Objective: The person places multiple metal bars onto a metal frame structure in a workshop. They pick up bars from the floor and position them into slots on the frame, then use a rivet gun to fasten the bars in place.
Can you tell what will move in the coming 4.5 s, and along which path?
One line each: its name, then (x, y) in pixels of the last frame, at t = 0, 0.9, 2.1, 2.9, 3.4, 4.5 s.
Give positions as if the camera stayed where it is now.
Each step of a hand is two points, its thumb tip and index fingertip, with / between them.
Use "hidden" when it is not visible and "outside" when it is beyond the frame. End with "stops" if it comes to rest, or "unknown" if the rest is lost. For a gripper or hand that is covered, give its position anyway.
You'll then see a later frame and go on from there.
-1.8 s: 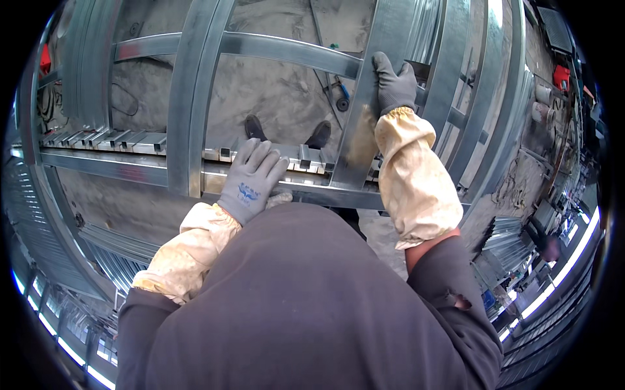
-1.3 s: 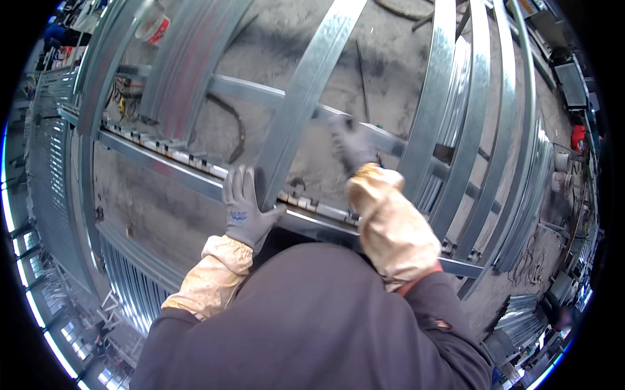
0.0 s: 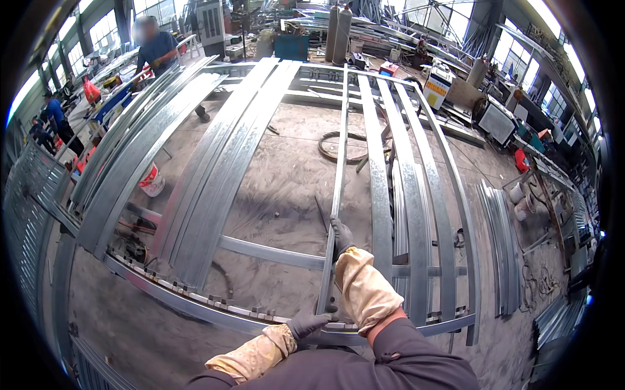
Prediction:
flat galvanized steel bar: (340, 166) (341, 164) (347, 239) (339, 174) stops
flat galvanized steel bar: hidden hidden hidden (202, 227) (230, 184) (290, 167)
left hand: (331, 318)/(333, 302) (322, 304)/(323, 305) (298, 336)/(296, 318) (206, 338)/(214, 322) (223, 294)/(201, 262) (266, 316)/(271, 297)
right hand: (331, 216)/(329, 227) (327, 233)/(343, 229) (340, 250)/(348, 253) (217, 257)/(225, 260) (219, 257)/(223, 261) (283, 211)/(284, 218)

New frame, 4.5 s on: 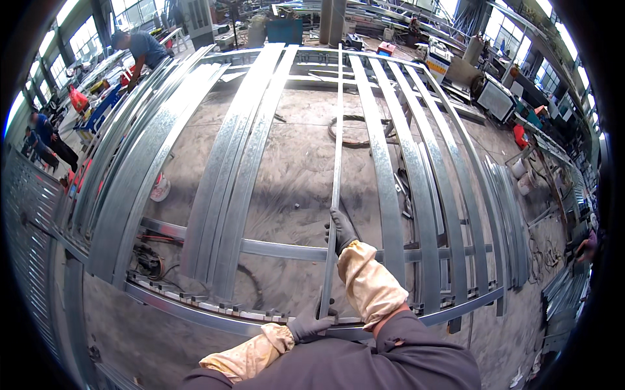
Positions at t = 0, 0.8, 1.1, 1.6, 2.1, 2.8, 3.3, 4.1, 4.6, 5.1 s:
flat galvanized steel bar: (338, 161) (335, 158) (335, 155) (325, 173) (355, 225) (331, 145) stops
flat galvanized steel bar: hidden hidden hidden hidden hidden (236, 216) (247, 152) (266, 140) (293, 151) (305, 148)
left hand: (334, 321)/(331, 299) (339, 315)/(343, 310) (340, 317)/(343, 309) (298, 315)/(294, 295) (279, 335)/(277, 316) (265, 320)/(259, 302) (259, 303)/(240, 274) (272, 302)/(266, 287) (290, 309)/(288, 297) (308, 315)/(304, 301)
right hand: (332, 208)/(330, 215) (330, 223)/(351, 222) (335, 223)/(351, 222) (316, 224)/(336, 211) (347, 222)/(362, 215) (300, 231)/(309, 219) (253, 262)/(257, 266) (279, 202)/(270, 216) (291, 209)/(295, 220) (302, 218)/(309, 227)

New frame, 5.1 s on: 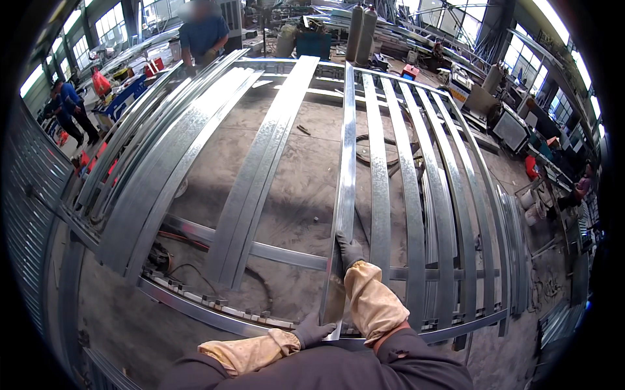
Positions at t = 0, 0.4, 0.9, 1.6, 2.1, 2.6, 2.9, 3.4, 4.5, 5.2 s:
flat galvanized steel bar: (348, 166) (349, 173) (348, 180) (344, 244) (332, 219) stops
flat galvanized steel bar: hidden hidden hidden hidden (252, 201) (270, 156) (289, 143) (299, 163) (310, 171) (292, 202)
left hand: (333, 325)/(330, 312) (338, 330)/(334, 321) (298, 321)/(293, 303) (262, 322)/(262, 306) (230, 282)/(218, 267) (264, 285)/(247, 261) (287, 285)/(274, 258) (285, 317)/(287, 297) (290, 327)/(298, 321) (277, 323)/(262, 291)
right hand: (337, 232)/(340, 241) (340, 241)/(348, 247) (337, 248)/(356, 247) (336, 242)/(351, 247) (278, 245)/(286, 241) (264, 248)/(268, 249) (292, 192)/(277, 205) (297, 213)/(293, 230) (308, 236)/(316, 244) (285, 232)/(306, 231)

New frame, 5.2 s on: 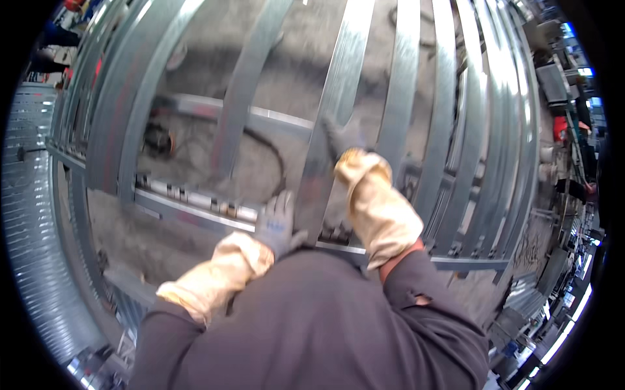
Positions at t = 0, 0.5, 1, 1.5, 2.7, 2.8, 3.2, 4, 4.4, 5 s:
flat galvanized steel bar: (341, 78) (344, 120) (364, 108) (353, 120) (351, 16) stops
flat galvanized steel bar: (249, 68) (249, 68) (249, 68) (249, 68) (285, 21) (281, 24) (289, 27) (297, 34) (309, 97) (321, 19)
left hand: (306, 234)/(289, 193) (230, 232)/(221, 209) (230, 221)/(226, 198) (228, 226)/(229, 202) (252, 176)/(243, 166) (249, 183)/(240, 172) (255, 207)/(248, 195) (267, 201)/(259, 183) (190, 223)/(179, 204) (111, 190)/(100, 181)
right hand: (323, 115)/(346, 115) (330, 123)/(353, 128) (345, 124)/(363, 128) (333, 123)/(358, 131) (282, 64)/(279, 71) (278, 68)/(282, 72) (281, 92)/(286, 96) (286, 91)/(295, 93) (293, 90)/(304, 96) (195, 130)/(209, 120)

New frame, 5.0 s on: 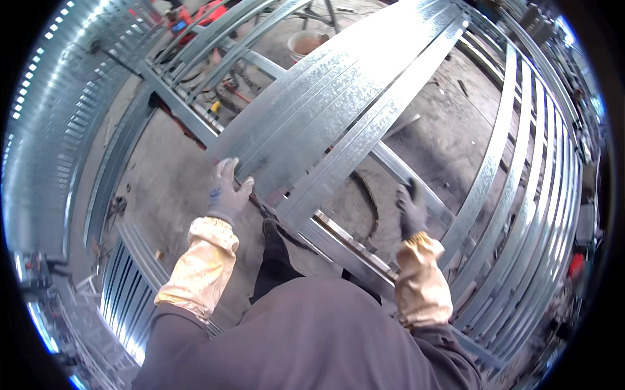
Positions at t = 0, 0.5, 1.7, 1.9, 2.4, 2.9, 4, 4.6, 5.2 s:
flat galvanized steel bar: (381, 117) (404, 81) (348, 26) (337, 27) (325, 43) (283, 82) (344, 25) stops
flat galvanized steel bar: hidden hidden (396, 60) (396, 60) (396, 60) (396, 60) (396, 60) (395, 82) (396, 71)
left hand: (250, 182)/(237, 160) (292, 195)/(302, 181) (255, 131)/(251, 100) (247, 129)/(244, 100) (243, 123)/(240, 90) (234, 116)/(236, 85) (232, 114)/(237, 99) (278, 182)/(287, 153) (291, 200)/(291, 191)
right hand: (399, 187)/(405, 182) (380, 141)/(363, 151) (313, 57)/(307, 56) (304, 57)/(295, 56) (303, 58)/(293, 62) (248, 124)/(259, 124) (315, 113)/(337, 107) (340, 135)/(352, 149) (354, 111)/(356, 116)

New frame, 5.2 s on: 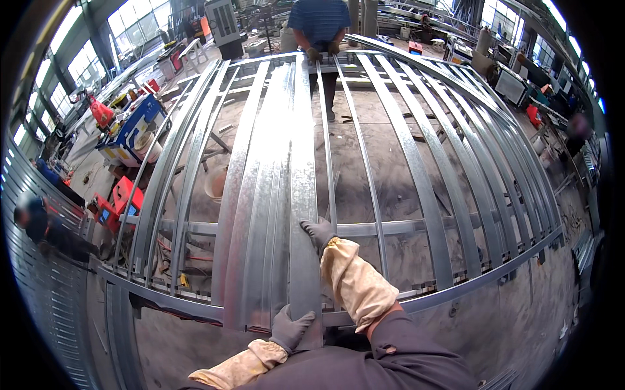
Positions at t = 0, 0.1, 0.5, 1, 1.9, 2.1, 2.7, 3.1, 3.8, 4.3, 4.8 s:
flat galvanized steel bar: (304, 166) (301, 168) (318, 173) (367, 156) (368, 143) (369, 144) (373, 150) (396, 193) (399, 194) (378, 158) (378, 158)
flat galvanized steel bar: hidden hidden (284, 155) (284, 155) (284, 155) (284, 155) (284, 155) (284, 155) (284, 155) (285, 186) (302, 164)
left hand: (313, 313)/(307, 308) (313, 319)/(307, 314) (317, 339)/(307, 330) (363, 303)/(353, 297) (394, 271)/(375, 269) (396, 274)/(379, 273) (404, 275)/(384, 274) (410, 277)/(401, 274) (281, 304)/(263, 284) (298, 315)/(262, 294) (310, 308)/(273, 288)
right hand: (300, 221)/(302, 222) (299, 224)/(304, 224) (312, 236)/(316, 234) (363, 207)/(363, 208) (373, 193)/(372, 195) (375, 195)/(374, 197) (380, 201)/(379, 201) (399, 212)/(401, 215) (401, 220)/(417, 214) (279, 236)/(281, 238) (292, 225)/(295, 230)

